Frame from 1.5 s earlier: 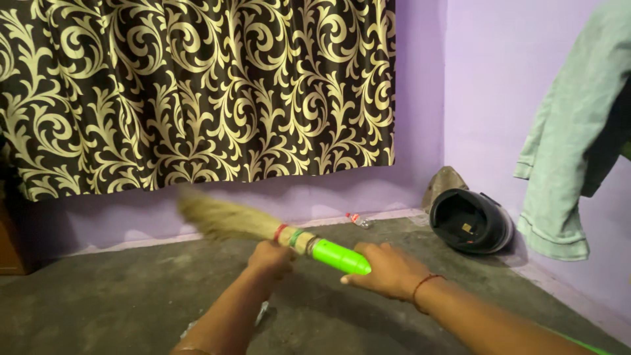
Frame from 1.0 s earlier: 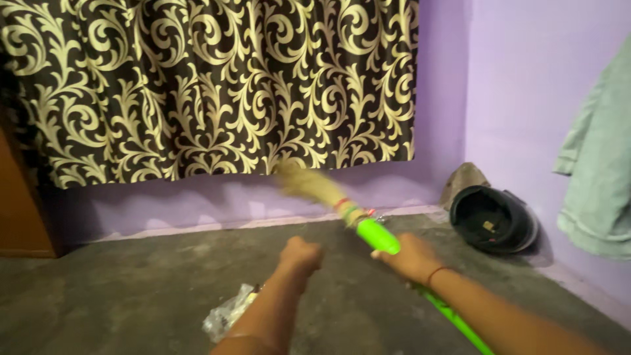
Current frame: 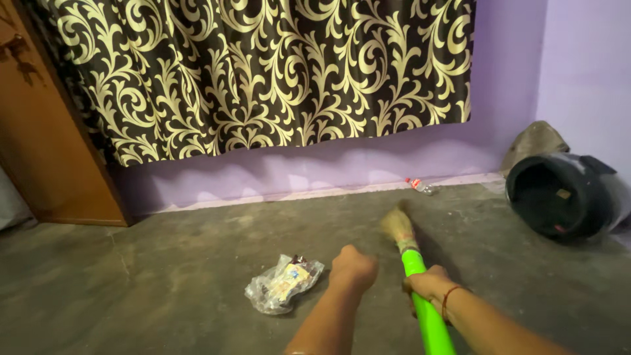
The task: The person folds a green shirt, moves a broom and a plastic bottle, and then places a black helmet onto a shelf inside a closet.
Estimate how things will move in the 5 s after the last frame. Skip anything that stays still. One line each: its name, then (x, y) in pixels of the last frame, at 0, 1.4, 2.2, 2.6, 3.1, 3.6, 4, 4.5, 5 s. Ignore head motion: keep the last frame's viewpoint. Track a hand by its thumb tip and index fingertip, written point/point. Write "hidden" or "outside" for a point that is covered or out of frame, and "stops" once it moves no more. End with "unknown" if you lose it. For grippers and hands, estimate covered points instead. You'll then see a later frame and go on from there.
grass broom with green handle: (415, 268) (452, 298) (441, 279) (385, 282) (454, 259) (403, 252) (433, 256) (377, 250) (331, 265)
small plastic bottle with red label: (420, 186) (420, 186) (420, 186) (371, 205) (342, 204) stops
left hand: (370, 258)/(356, 257) (376, 258)/(367, 254) (403, 254)/(389, 243) (380, 258)/(370, 253) (377, 259)/(375, 256) (367, 249)/(365, 246) (372, 244)/(367, 243) (356, 239)/(351, 237) (319, 248)/(317, 247)
right hand: (406, 287)/(412, 288) (432, 316)/(436, 318) (416, 306)/(427, 295) (388, 314)/(390, 277) (436, 290)/(442, 286) (405, 287)/(404, 263) (429, 291)/(430, 279) (388, 296)/(386, 258) (351, 293)/(334, 257)

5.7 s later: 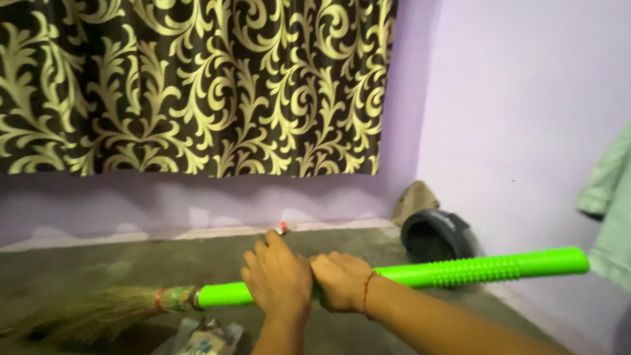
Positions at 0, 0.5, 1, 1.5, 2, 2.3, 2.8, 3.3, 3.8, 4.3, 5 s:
grass broom with green handle: (281, 290) (319, 250) (309, 238) (315, 230) (324, 221) (306, 218) (265, 223) (277, 253) (333, 253) stops
black helmet with blue Xing logo: (439, 242) (439, 242) (439, 242) (439, 242) (439, 242) (439, 242) (439, 242) (439, 242) (439, 242) (439, 242) (412, 219)
left hand: (297, 257)/(275, 239) (280, 248)/(266, 238) (261, 273)/(251, 253) (310, 252)/(308, 223) (332, 239)/(326, 222) (306, 236)/(307, 218) (276, 228)/(266, 219) (279, 243)/(266, 236) (340, 231)/(328, 227) (363, 232)/(354, 230) (367, 238)/(358, 239)
right hand: (324, 294)/(317, 281) (353, 258)/(342, 245) (347, 248)/(333, 232) (345, 240)/(338, 226) (361, 228)/(362, 210) (378, 224)/(375, 207) (339, 220)/(345, 206) (331, 254)/(323, 241) (369, 244)/(367, 243) (415, 244)/(403, 225) (419, 229)/(407, 208)

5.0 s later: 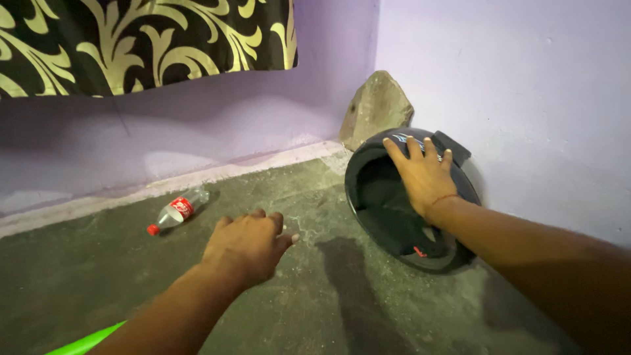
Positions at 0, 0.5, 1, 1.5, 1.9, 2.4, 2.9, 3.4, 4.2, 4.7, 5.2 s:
black helmet with blue Xing logo: (412, 200) (365, 264) hidden hidden hidden hidden hidden hidden hidden hidden hidden
left hand: (293, 237)/(275, 231) (284, 223)/(265, 213) outside/(12, 6) unknown
right hand: (411, 183)/(387, 139) (353, 182)/(327, 155) outside unknown

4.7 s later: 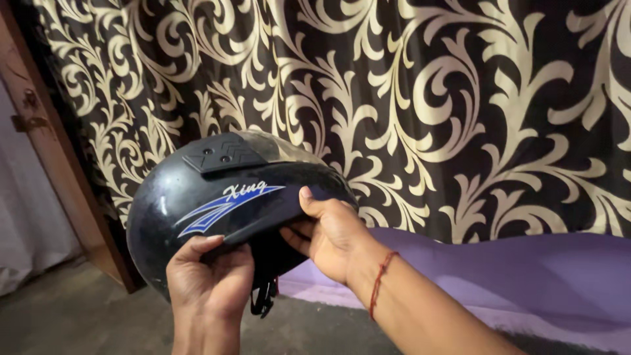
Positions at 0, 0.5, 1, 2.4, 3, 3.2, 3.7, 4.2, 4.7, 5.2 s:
black helmet with blue Xing logo: (237, 212) (267, 178) (270, 191) (412, 158) outside outside outside (607, 6) (457, 7) outside
left hand: (214, 237)/(209, 217) (254, 195)/(251, 173) (265, 186)/(258, 164) (367, 116)/(390, 131) outside/(496, 48) outside outside (368, 25)/(355, 26) (234, 8)/(233, 21) outside
right hand: (303, 190)/(293, 193) (346, 167)/(334, 169) (346, 152)/(339, 154) (409, 87)/(391, 98) outside outside outside outside outside outside

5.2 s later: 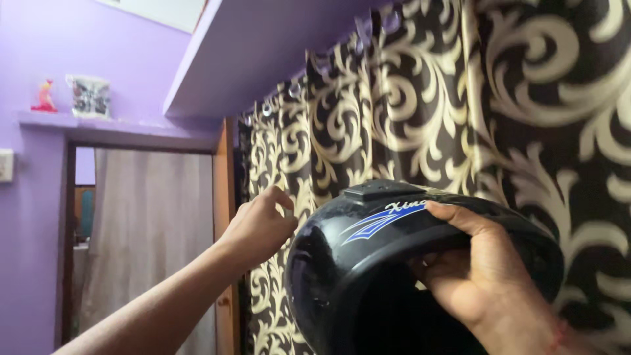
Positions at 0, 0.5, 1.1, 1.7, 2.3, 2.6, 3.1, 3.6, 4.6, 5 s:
black helmet with blue Xing logo: (419, 268) (346, 212) (281, 254) (300, 300) (334, 332) (337, 331) (354, 331) (353, 321) (329, 275) (303, 258)
black and cream patterned curtain panel: (340, 148) (340, 148) (340, 148) (340, 148) (340, 148) (340, 148) (340, 148) (325, 211) (285, 188) (260, 182)
left hand: (291, 221)/(286, 208) (276, 192)/(265, 154) (233, 186)/(241, 172) (284, 230)/(283, 222) (337, 254)/(355, 241) (360, 254)/(386, 239) (370, 243)/(344, 234) (374, 243)/(370, 244) (270, 246)/(283, 225) (251, 240)/(259, 224)
right hand: (435, 207)/(433, 199) (338, 143)/(339, 146) (279, 151)/(283, 159) (293, 225)/(290, 233) (316, 287)/(322, 287) (326, 294)/(329, 287) (332, 294)/(341, 295) (335, 292)/(331, 289) (329, 256)/(333, 264) (311, 237)/(313, 248)

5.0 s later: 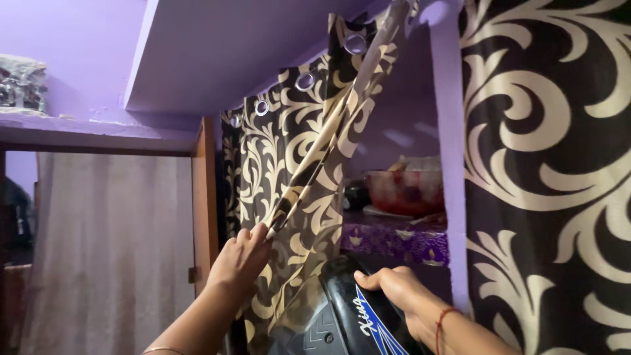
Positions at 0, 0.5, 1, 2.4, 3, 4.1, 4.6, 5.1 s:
black helmet with blue Xing logo: (345, 314) (324, 281) (335, 264) (391, 257) (408, 306) outside outside outside
black and cream patterned curtain panel: (291, 197) (271, 180) (269, 178) (300, 175) (281, 184) (329, 233) (323, 242) (336, 276)
left hand: (248, 274)/(261, 247) (238, 237)/(243, 220) (251, 224)/(255, 211) (288, 214)/(292, 207) (340, 201)/(346, 173) (322, 233)/(324, 233) (350, 286)/(368, 278) (441, 321)/(463, 306)
right hand: (357, 275)/(359, 294) (340, 249)/(342, 266) (354, 231)/(358, 247) (410, 219)/(432, 225) (434, 231)/(435, 242) (542, 298)/(582, 314) (555, 312)/(593, 330) outside

